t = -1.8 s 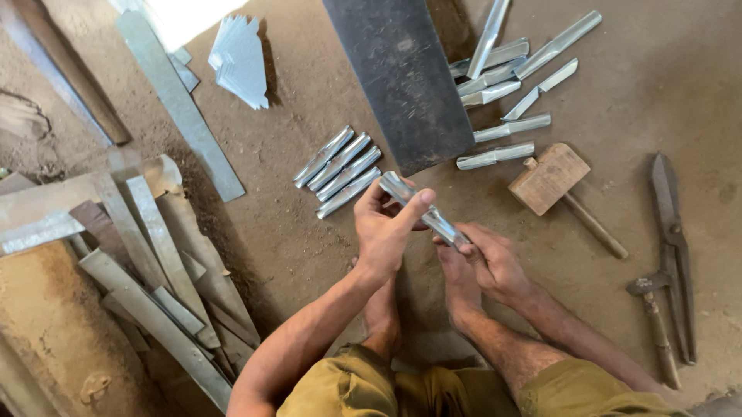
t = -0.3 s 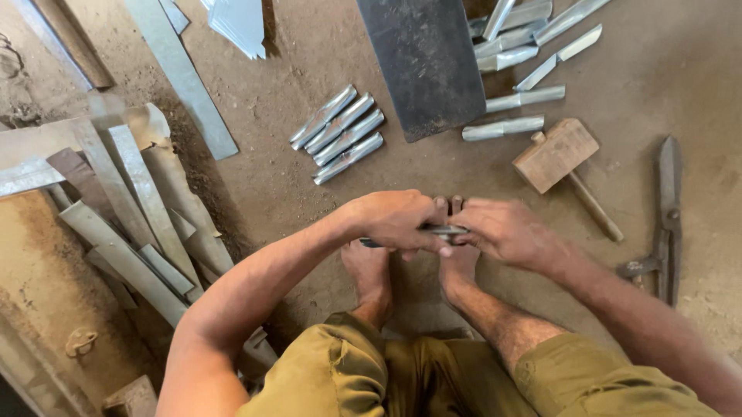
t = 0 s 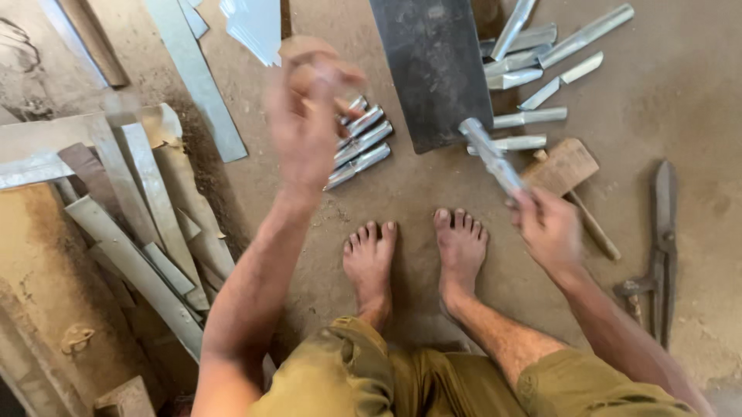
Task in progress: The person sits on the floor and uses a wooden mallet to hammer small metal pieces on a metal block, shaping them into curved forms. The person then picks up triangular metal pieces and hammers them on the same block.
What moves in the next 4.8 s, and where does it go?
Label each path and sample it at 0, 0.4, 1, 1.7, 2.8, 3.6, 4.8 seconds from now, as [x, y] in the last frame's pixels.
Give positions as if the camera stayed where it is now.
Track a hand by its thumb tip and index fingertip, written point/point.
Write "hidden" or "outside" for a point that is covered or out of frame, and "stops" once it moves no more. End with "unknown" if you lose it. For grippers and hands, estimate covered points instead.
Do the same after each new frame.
nested curved metal strips: [494, 160] [563, 214] [472, 210] [504, 223] [543, 249] [549, 239] [561, 225]
left hand: [340, 76]/[345, 65] [464, 230]/[468, 194] [478, 230]/[478, 194] [509, 248]/[515, 215] [527, 202]/[525, 193] [519, 152]/[512, 105] [570, 274]/[590, 158]
right hand: [521, 198]/[511, 203] [516, 203]/[503, 213] [491, 221]/[500, 205] [520, 241]/[527, 238] [587, 256]/[589, 248] [575, 245]/[580, 246] [593, 241]/[583, 245]

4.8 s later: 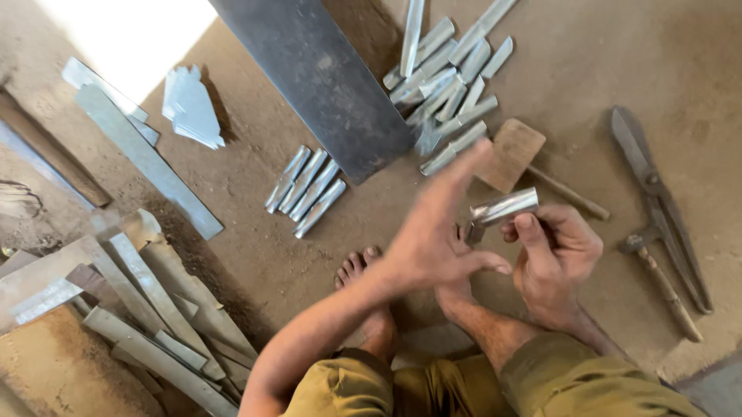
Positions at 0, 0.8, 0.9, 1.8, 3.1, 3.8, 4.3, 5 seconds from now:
nested curved metal strips: [501, 211] [433, 100] stops
nested curved metal strips: [288, 178] [309, 180] [308, 179] [423, 186] [407, 259] [461, 181] [424, 182] [412, 225]
left hand: [501, 262]/[470, 153] [310, 188]/[298, 160] [313, 188]/[304, 171] [373, 202]/[350, 177] [414, 276]/[412, 252] [426, 274]/[421, 253] [409, 232]/[401, 190] [422, 245]/[411, 212]
right hand: [525, 220]/[522, 226] [474, 204]/[475, 189] [455, 211]/[454, 194] [452, 211]/[443, 218] [436, 257]/[419, 246] [468, 206]/[462, 211] [453, 211]/[455, 223] [432, 237]/[429, 215]

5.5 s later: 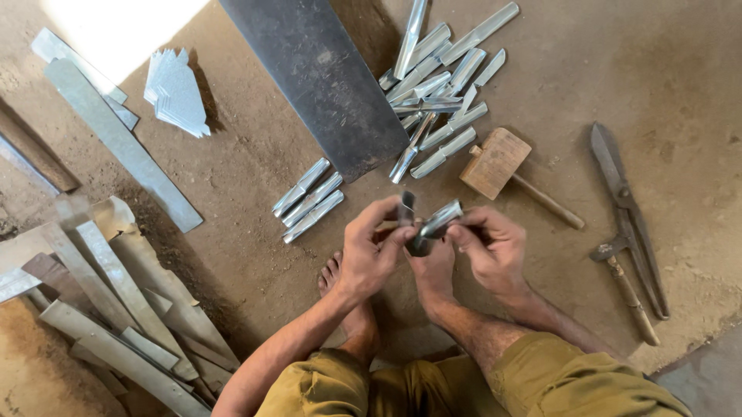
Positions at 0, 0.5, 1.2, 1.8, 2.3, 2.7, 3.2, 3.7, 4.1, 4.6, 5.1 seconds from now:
nested curved metal strips: [431, 225] [484, 203] [486, 211] [473, 221] [487, 212] [425, 67] stops
nested curved metal strips: [301, 186] [301, 186] [301, 186] [301, 186] [301, 186] [301, 186] [320, 183] [382, 205] [417, 179] [498, 236] [392, 234]
left hand: [412, 231]/[407, 199] [474, 224]/[480, 135] [469, 226]/[464, 124] [434, 216]/[436, 197] [480, 245]/[489, 184] [335, 174]/[320, 144] [324, 193]/[309, 180] [377, 190]/[362, 186] [404, 232]/[367, 186] [407, 225]/[398, 189] [408, 232]/[404, 243]
right hand: [453, 229]/[455, 224] [495, 212]/[501, 211] [507, 222]/[509, 220] [504, 220]/[500, 221] [515, 216]/[512, 224] [561, 171]/[584, 125] [450, 213]/[443, 185] [425, 233]/[418, 221] [446, 211]/[438, 219] [450, 210]/[441, 217] [434, 226]/[425, 205]

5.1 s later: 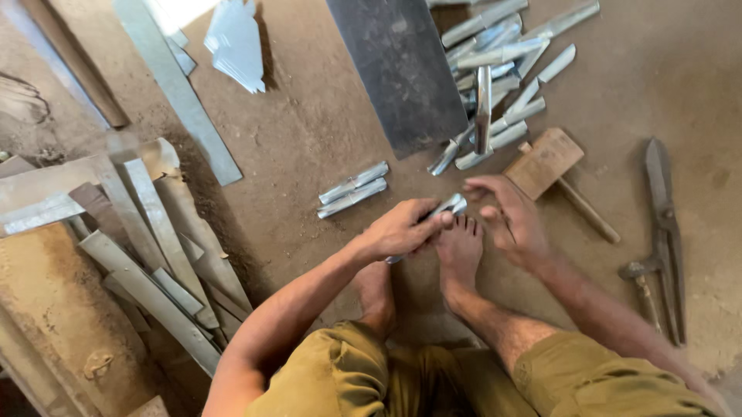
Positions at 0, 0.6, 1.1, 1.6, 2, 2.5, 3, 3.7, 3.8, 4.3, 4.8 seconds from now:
nested curved metal strips: [434, 218] [441, 242] [546, 223] [444, 186] [453, 208] [489, 206] [551, 197] [526, 114] [523, 129] [477, 151] [560, 204]
left hand: [450, 218]/[442, 230] [448, 262]/[427, 238] [395, 174]/[394, 164] [442, 196]/[442, 156] [449, 228]/[454, 195] [453, 205]/[451, 170] [530, 233]/[548, 190] [484, 149]/[485, 117] [487, 160]/[489, 127] [458, 182]/[467, 156] [485, 189]/[496, 168]
right hand: [481, 215]/[472, 194] [458, 253]/[446, 236] [518, 199]/[508, 204] [467, 218]/[460, 228] [465, 227]/[468, 208] [518, 216]/[519, 213] [524, 221]/[533, 218] [647, 178]/[651, 170] [597, 166]/[635, 132] [540, 218]/[539, 213] [559, 223]/[554, 226]

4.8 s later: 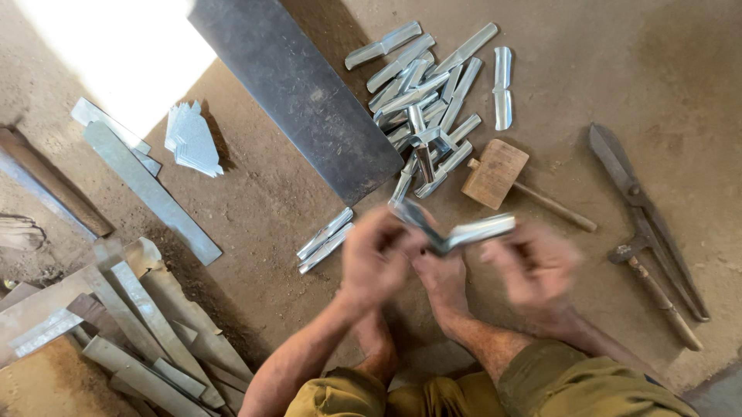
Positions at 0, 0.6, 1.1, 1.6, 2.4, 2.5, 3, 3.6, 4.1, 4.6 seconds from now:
nested curved metal strips: [325, 234] [325, 234] [325, 234] [338, 236] [412, 195] [422, 181] [404, 198] [397, 275] [455, 188] [411, 202]
left hand: [418, 225]/[423, 205] [452, 263]/[453, 216] [350, 232]/[332, 193] [360, 235]/[347, 224] [409, 254]/[397, 221] [420, 273]/[413, 244] [407, 210]/[401, 187] [412, 291]/[405, 272] [326, 228]/[324, 213] [416, 254]/[401, 209]
right hand: [498, 239]/[496, 242] [481, 240]/[479, 237] [467, 225]/[462, 207] [436, 246]/[428, 224] [449, 221]/[446, 230] [462, 210]/[452, 220] [445, 231]/[447, 237] [426, 269]/[415, 258] [471, 208]/[460, 215] [444, 229]/[441, 240]

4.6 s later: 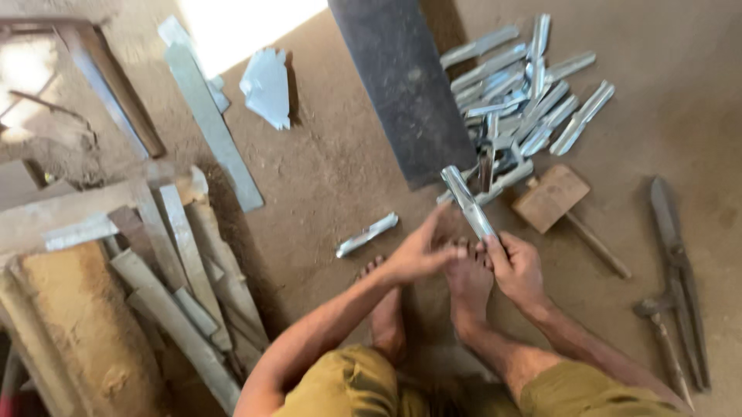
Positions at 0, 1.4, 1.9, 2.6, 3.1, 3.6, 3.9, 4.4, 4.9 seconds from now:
nested curved metal strips: [468, 204] [492, 241] [515, 242] [535, 241] [525, 247] [535, 250] [516, 248] [591, 251] [523, 249]
left hand: [462, 254]/[454, 209] [476, 265]/[478, 234] [507, 266]/[510, 230] [540, 275]/[542, 231] [516, 269]/[521, 246] [529, 220]/[485, 118] [532, 274]/[529, 242] [498, 166]/[473, 113] [493, 271]/[519, 226]
right hand: [487, 239]/[480, 249] [486, 263]/[492, 258] [508, 257]/[516, 255] [534, 257]/[534, 257] [528, 264]/[530, 263] [558, 259]/[560, 259] [530, 262]/[528, 259] [620, 268]/[614, 269] [551, 255]/[552, 254]

